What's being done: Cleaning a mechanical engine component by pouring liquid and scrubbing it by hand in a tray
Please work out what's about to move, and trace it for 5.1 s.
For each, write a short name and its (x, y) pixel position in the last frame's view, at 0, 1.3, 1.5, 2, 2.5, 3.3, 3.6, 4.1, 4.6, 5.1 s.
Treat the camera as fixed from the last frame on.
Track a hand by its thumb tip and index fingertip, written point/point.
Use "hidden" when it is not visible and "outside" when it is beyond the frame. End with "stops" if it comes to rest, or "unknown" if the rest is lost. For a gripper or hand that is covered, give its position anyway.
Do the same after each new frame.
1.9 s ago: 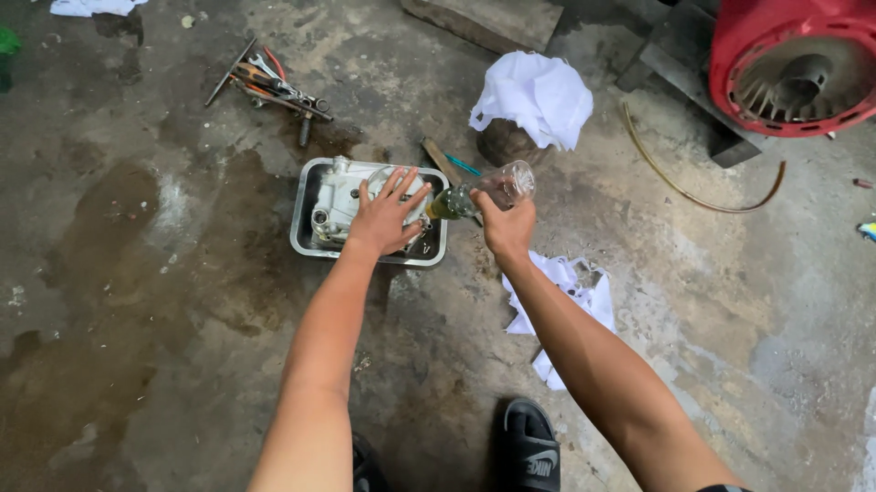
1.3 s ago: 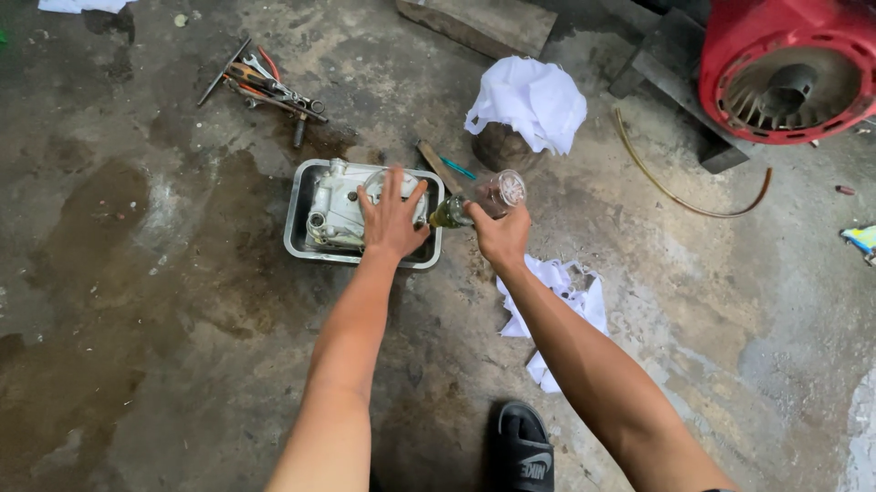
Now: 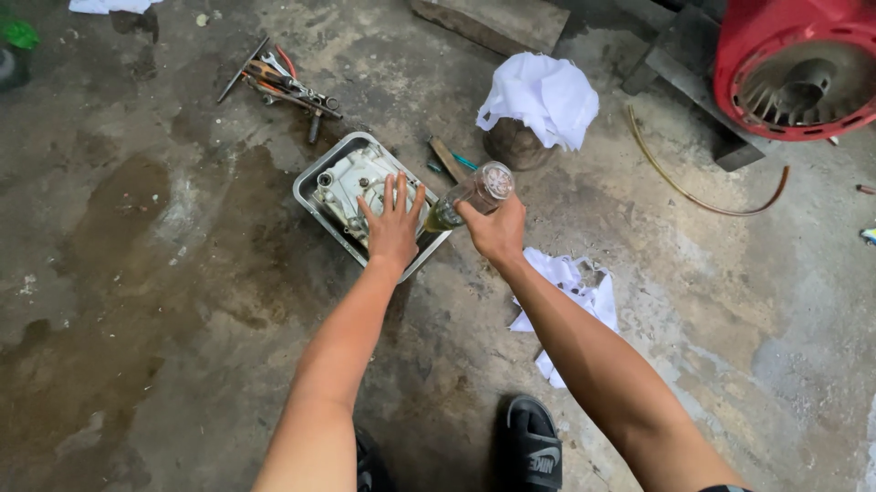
clear plastic bottle with yellow cap: (471, 195) (458, 191) (459, 183) (459, 178) (449, 172) (453, 187) (464, 186) (451, 194) (460, 187) (465, 182)
left hand: (409, 246)/(421, 190) (404, 234)/(376, 184) (406, 213)/(362, 183) (411, 227)/(410, 203) (400, 217)/(393, 193) (405, 243)/(404, 214) (404, 241)/(375, 191) (403, 234)/(360, 190) (395, 232)/(373, 186) (398, 226)/(356, 182)
right hand: (460, 203)/(474, 191) (447, 196)/(464, 186) (453, 183)/(467, 176) (453, 175)/(471, 167) (437, 171)/(450, 157) (443, 190)/(458, 185) (455, 190)/(469, 190) (439, 200)/(452, 192) (443, 190)/(469, 186) (456, 182)/(467, 183)

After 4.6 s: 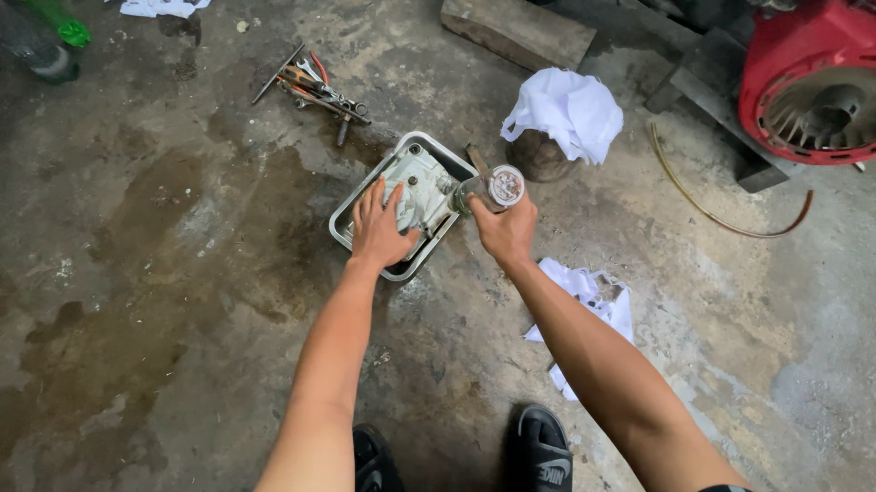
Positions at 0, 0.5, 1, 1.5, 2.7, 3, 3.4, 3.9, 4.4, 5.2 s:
clear plastic bottle with yellow cap: (487, 191) (492, 187) (491, 182) (493, 174) (463, 167) (463, 175) (456, 171) (467, 171) (497, 183) (514, 167)
left hand: (418, 233)/(400, 188) (422, 227)/(384, 183) (398, 226)/(403, 193) (399, 206)/(382, 180) (383, 203)/(367, 186) (342, 207)/(344, 198) (412, 231)/(400, 202) (378, 203)/(365, 185) (438, 237)/(433, 196) (447, 234)/(445, 206)
right hand: (471, 193)/(496, 191) (484, 186)/(494, 188) (482, 179)/(493, 170) (484, 169)/(495, 160) (460, 162)/(469, 155) (462, 168)/(471, 161) (446, 167)/(457, 159) (463, 161)/(473, 159) (484, 177)/(498, 180) (505, 163)/(521, 165)

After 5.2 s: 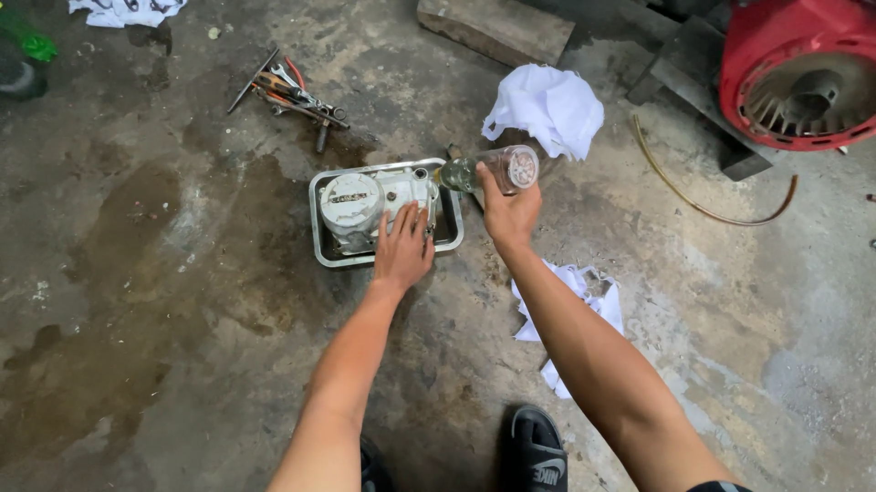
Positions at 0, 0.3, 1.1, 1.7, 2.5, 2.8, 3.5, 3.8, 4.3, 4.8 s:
clear plastic bottle with yellow cap: (489, 171) (476, 171) (490, 240) (496, 216) (497, 208) stops
small green scouring pad: hidden hidden hidden hidden (457, 211) (461, 197) (456, 227) (449, 226) (415, 205) (393, 203)
left hand: (429, 239)/(426, 211) (428, 238)/(424, 216) (389, 231)/(351, 182) (402, 217)/(341, 187) (408, 215)/(346, 199) (407, 205)/(348, 188) (395, 198)/(359, 177) (406, 230)/(368, 181) (363, 218)/(331, 182) (385, 218)/(347, 186)
right hand: (482, 166)/(499, 166) (473, 165)/(483, 167) (489, 220)/(486, 242) (505, 203)/(491, 217) (450, 222)/(448, 218) (453, 227)/(457, 198) (443, 229)/(447, 217) (442, 230)/(444, 214) (418, 214)/(420, 195) (396, 207)/(394, 199)

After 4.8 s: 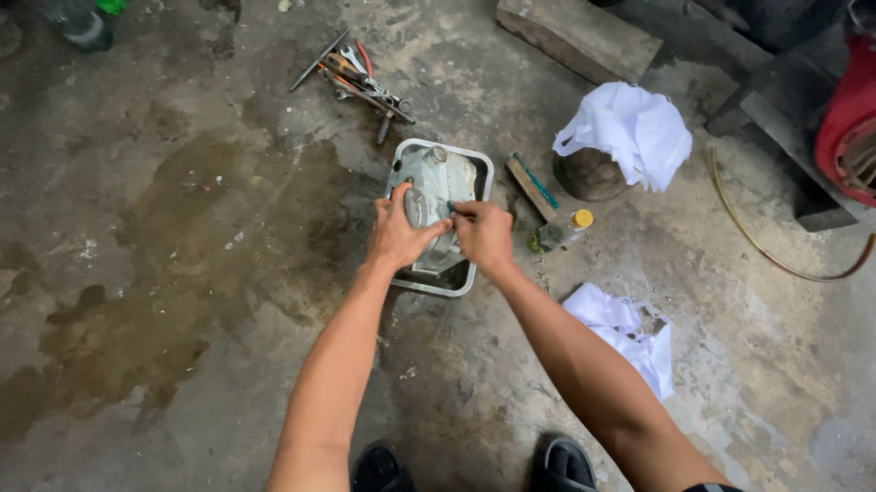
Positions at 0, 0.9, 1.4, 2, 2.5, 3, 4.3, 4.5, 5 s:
silver engine cover: (434, 209) (437, 211) (439, 211) (435, 209) (431, 210) (414, 212) stops
small green scouring pad: (454, 209) (471, 215) (475, 212) (463, 210) (494, 200) (444, 209) (456, 218) (434, 215) (445, 211)
left hand: (450, 228)/(412, 187) (466, 227)/(423, 188) (466, 228)/(423, 190) (457, 226)/(414, 188) (443, 230)/(407, 188) (403, 224)/(379, 179) (412, 224)/(392, 182) (414, 222)/(393, 183) (408, 216)/(387, 182)
right hand: (456, 214)/(456, 206) (471, 219)/(469, 212) (472, 215)/(469, 213) (464, 218)/(465, 214) (495, 209)/(500, 196) (449, 210)/(445, 204) (462, 225)/(452, 219) (443, 219)/(431, 210) (450, 216)/(438, 204)

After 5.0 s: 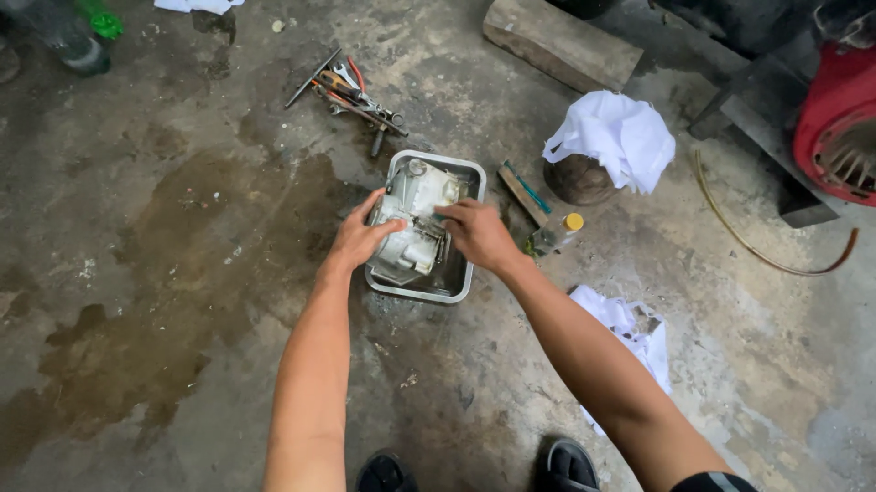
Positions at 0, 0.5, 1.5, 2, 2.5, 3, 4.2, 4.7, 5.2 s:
small green scouring pad: (442, 219) (457, 214) (458, 208) (460, 216) (453, 225) (439, 227) (452, 221) (445, 221) (464, 224)
left hand: (405, 224)/(385, 193) (404, 223)/(384, 192) (407, 223)/(389, 190) (408, 217)/(388, 188) (403, 210)/(382, 189) stops
right hand: (447, 223)/(435, 212) (462, 219)/(454, 208) (461, 212)/(453, 201) (459, 225)/(455, 211) (458, 236)/(452, 228) (448, 239)/(434, 223) (455, 229)/(446, 221) (452, 232)/(444, 223) (465, 233)/(457, 224)

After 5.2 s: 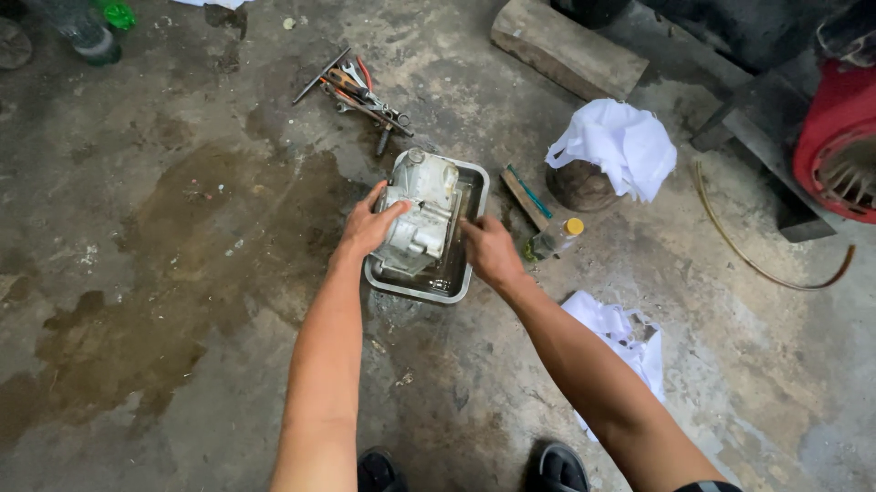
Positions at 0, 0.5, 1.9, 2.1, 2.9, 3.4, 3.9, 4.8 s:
small green scouring pad: (464, 225) (462, 221) (447, 215) (462, 206) (461, 219) (465, 238) (458, 219) (470, 238)
left hand: (408, 205)/(384, 187) (407, 204)/(383, 188) (436, 214)/(404, 196) (432, 209)/(401, 195) (417, 206)/(386, 197) (418, 204)/(385, 195) (417, 206)/(384, 197) (431, 203)/(386, 213)
right hand: (465, 234)/(458, 225) (464, 231)/(459, 228) (449, 220)/(448, 210) (463, 212)/(457, 201) (463, 233)/(456, 217) (468, 246)/(462, 237) (454, 227)/(454, 216) (465, 245)/(469, 240)

